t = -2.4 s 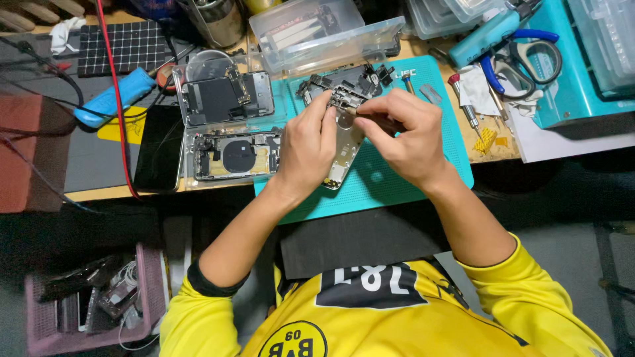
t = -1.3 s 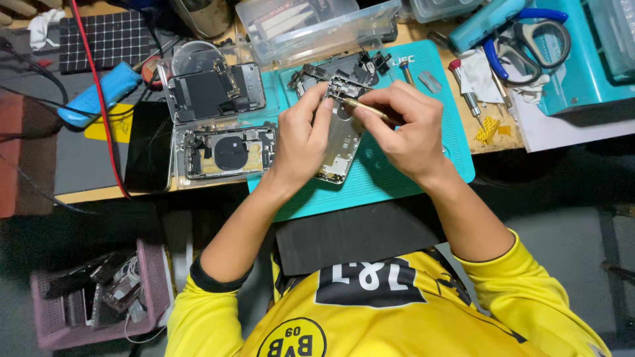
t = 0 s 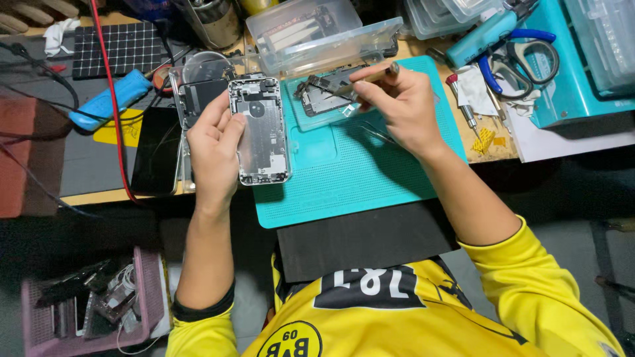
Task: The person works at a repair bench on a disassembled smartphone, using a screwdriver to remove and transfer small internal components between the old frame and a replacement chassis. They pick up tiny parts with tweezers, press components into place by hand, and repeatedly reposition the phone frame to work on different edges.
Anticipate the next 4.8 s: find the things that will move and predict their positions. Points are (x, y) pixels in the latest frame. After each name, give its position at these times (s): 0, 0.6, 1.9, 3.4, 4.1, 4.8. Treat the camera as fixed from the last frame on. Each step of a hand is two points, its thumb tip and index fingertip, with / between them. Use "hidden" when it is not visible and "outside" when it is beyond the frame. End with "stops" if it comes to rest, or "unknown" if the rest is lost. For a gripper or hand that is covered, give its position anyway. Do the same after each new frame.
silver phone chassis: (259, 131) (261, 130) (330, 130) (327, 133) (328, 131) (338, 132)
gold precision screwdriver: (377, 80) (333, 67) (367, 128) (356, 132) (352, 129) (359, 130)
left hand: (242, 116)/(239, 86) (246, 123)/(242, 91) (313, 116)/(317, 92) (312, 120)/(316, 91) (322, 129)/(320, 97) (340, 134)/(340, 101)
right hand: (359, 84)/(353, 78) (326, 78)/(331, 72) (350, 129)/(358, 121) (344, 135)/(352, 129) (341, 131)/(347, 122) (348, 133)/(351, 123)

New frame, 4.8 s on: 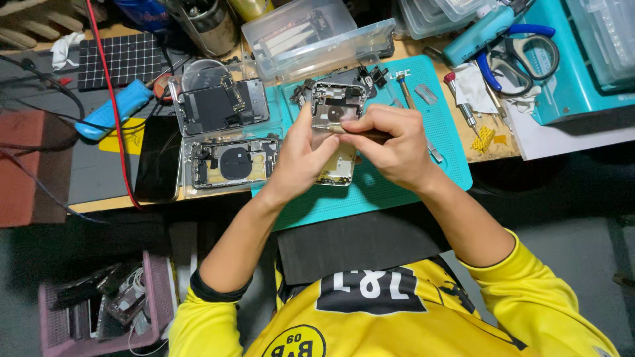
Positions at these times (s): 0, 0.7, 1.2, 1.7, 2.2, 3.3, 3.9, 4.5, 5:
left hand: (338, 136)/(338, 103) (346, 134)/(343, 107) (345, 133)/(342, 111) (344, 132)/(340, 111) (342, 134)/(340, 113) stops

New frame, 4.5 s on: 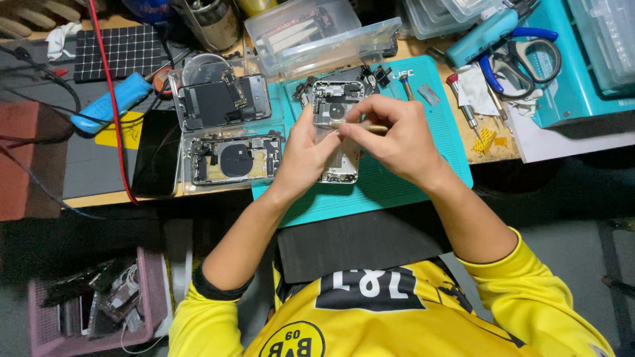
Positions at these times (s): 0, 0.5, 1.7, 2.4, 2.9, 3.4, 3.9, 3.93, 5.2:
silver phone chassis: (338, 132) (338, 131) (337, 131) (335, 133) (334, 134) (330, 131) (289, 122) (284, 121) (278, 125)
gold precision screwdriver: (360, 126) (360, 125) (359, 127) (359, 128) (359, 129) (358, 128) (377, 101) (380, 99) (353, 67)
left hand: (344, 130)/(338, 113) (342, 130)/(337, 114) (341, 132)/(338, 111) (317, 116)/(326, 126) (315, 114)/(320, 130) (309, 112)/(317, 121) (265, 96)/(275, 105) (262, 98)/(274, 106) (253, 112)/(270, 108)
right hand: (347, 130)/(351, 125) (346, 127)/(350, 127) (349, 127)/(351, 128) (346, 132)/(349, 121) (345, 131)/(348, 126) (347, 132)/(350, 124) (374, 107)/(381, 99) (375, 105)/(381, 96) (340, 71)/(344, 72)

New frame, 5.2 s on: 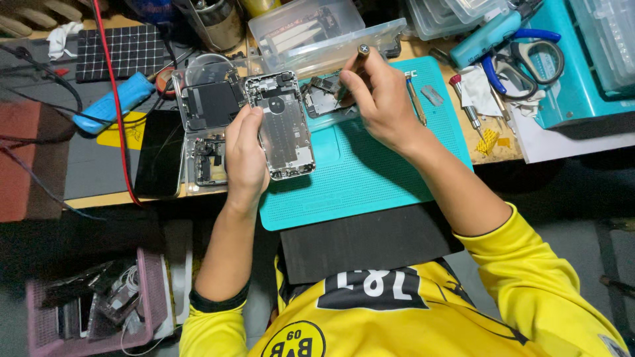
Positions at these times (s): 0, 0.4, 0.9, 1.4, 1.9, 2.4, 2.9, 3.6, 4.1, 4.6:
silver phone chassis: (281, 125) (285, 124) (301, 119) (328, 114) (334, 112) (346, 119) (340, 124) (331, 123) (312, 115) (312, 116)
gold precision screwdriver: (356, 67) (346, 69) (372, 58) (377, 67) (372, 79) (412, 64) (417, 102) (395, 97) (411, 87) (406, 94)
left hand: (256, 112)/(273, 108) (259, 107)/(269, 117) (277, 104)/(291, 104) (299, 94)/(322, 86) (299, 91)/(329, 83) (317, 93)/(364, 95) (314, 97)/(356, 97) (305, 93)/(349, 92) (279, 89)/(325, 82) (313, 128)/(315, 86)
right hand: (343, 71)/(347, 73) (337, 75)/(344, 71) (363, 63)/(361, 67) (375, 75)/(369, 82) (372, 85)/(372, 84) (404, 75)/(391, 86) (421, 62)/(414, 90) (383, 108)/(396, 104) (405, 97)/(421, 89) (396, 106)/(408, 94)

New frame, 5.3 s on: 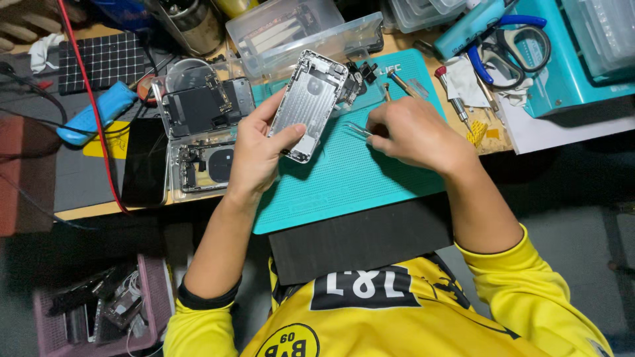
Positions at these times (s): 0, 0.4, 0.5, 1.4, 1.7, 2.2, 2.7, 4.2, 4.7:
silver phone chassis: (309, 105) (311, 106) (313, 107) (274, 117) (262, 116) (249, 104) (250, 100) (282, 122) (286, 123)
metal tweezers: (367, 135) (402, 71) (405, 73) (361, 100) (374, 88) (366, 87) (360, 97) (356, 106) (364, 98)
left hand: (304, 129)/(295, 87) (294, 126)/(281, 84) (296, 125)/(281, 82) (321, 144)/(288, 77) (305, 138)/(281, 81) (274, 126)/(276, 74) (275, 132)/(279, 71) (325, 157)/(303, 85) (329, 159)/(307, 88)
right hand: (371, 140)/(373, 131) (388, 70)/(389, 66) (385, 70)/(380, 73) (347, 106)/(347, 114) (366, 87)/(347, 82) (363, 95)/(354, 68) (363, 100)/(358, 90) (363, 105)/(361, 100) (368, 97)/(371, 90)

